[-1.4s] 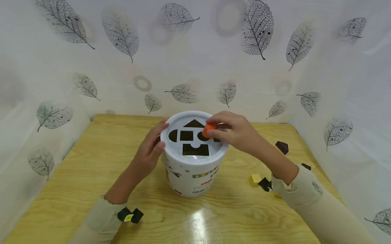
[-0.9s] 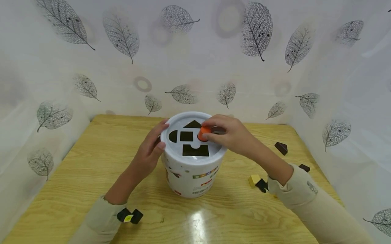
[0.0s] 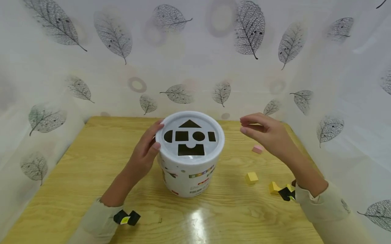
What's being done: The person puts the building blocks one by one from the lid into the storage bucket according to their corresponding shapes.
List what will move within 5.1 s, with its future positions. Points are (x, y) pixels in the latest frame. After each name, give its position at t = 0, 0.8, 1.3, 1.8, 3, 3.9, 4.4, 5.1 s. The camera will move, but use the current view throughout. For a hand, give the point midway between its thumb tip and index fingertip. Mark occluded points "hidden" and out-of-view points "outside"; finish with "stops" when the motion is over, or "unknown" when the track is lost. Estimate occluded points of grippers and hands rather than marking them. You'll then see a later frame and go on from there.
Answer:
pink semicircle block: (258, 149) (258, 149) (258, 149) (258, 149) (256, 149) (254, 149) (253, 150) (245, 142)
right hand: (241, 126) (260, 133) (261, 135) (259, 141) (255, 148) (252, 147) (252, 148) (244, 139)

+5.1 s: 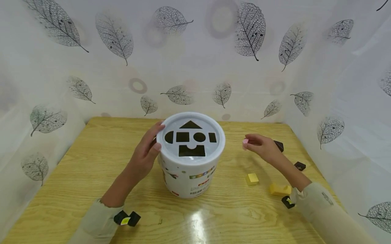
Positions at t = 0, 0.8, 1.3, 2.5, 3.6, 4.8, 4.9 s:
pink semicircle block: (246, 143) (235, 130) (225, 123) (180, 128) (168, 138) hidden hidden
right hand: (245, 140) (235, 129) (224, 123) (179, 125) (167, 130) (244, 134) (249, 137)

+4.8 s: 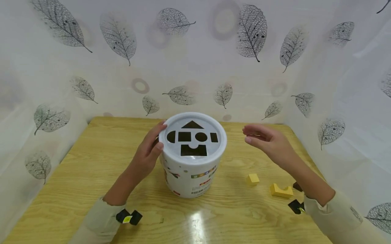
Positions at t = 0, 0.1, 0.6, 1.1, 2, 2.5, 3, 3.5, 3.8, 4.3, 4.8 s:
dark brown triangle block: hidden hidden (278, 147) (278, 147) (278, 147) (279, 147) (278, 146) (277, 146) (276, 144) (267, 138) (255, 133)
right hand: (245, 134) (251, 137) (278, 140) (286, 137) (282, 138) (282, 140) (280, 144) (280, 145) (278, 141) (270, 135) (258, 131)

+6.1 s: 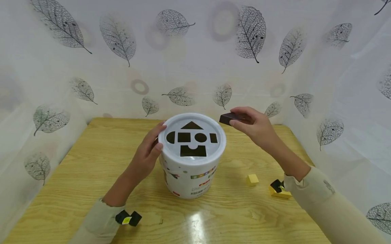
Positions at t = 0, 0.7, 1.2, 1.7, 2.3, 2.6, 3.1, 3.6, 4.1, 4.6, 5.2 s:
dark brown triangle block: (229, 119) (202, 119) (193, 120) (193, 122) hidden hidden hidden hidden hidden hidden hidden
right hand: (231, 117) (203, 116) (193, 117) (190, 120) (192, 120) (202, 116) (233, 120) (248, 140) (254, 159) (256, 173) (252, 179)

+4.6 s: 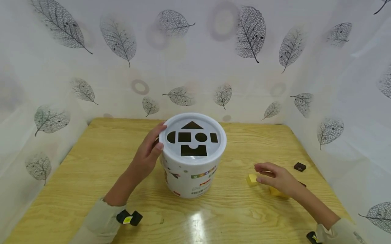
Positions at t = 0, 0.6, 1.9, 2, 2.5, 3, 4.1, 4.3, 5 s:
yellow cube block: (252, 180) (253, 179) (255, 157) (254, 154) (248, 141) (240, 128) (190, 129) (188, 129) (184, 132)
right hand: (256, 172) (252, 178) (254, 157) (254, 155) (247, 142) (239, 129) (189, 128) (186, 128) (183, 130)

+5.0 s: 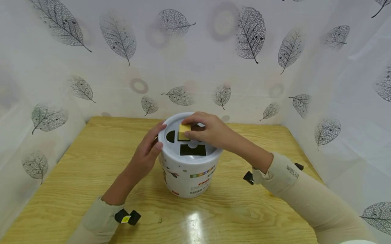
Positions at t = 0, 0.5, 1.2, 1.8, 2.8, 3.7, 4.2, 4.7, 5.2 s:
right hand: (183, 130) (186, 128) (238, 127) (272, 151) (289, 186) (285, 189) (283, 191) (282, 191) (280, 187)

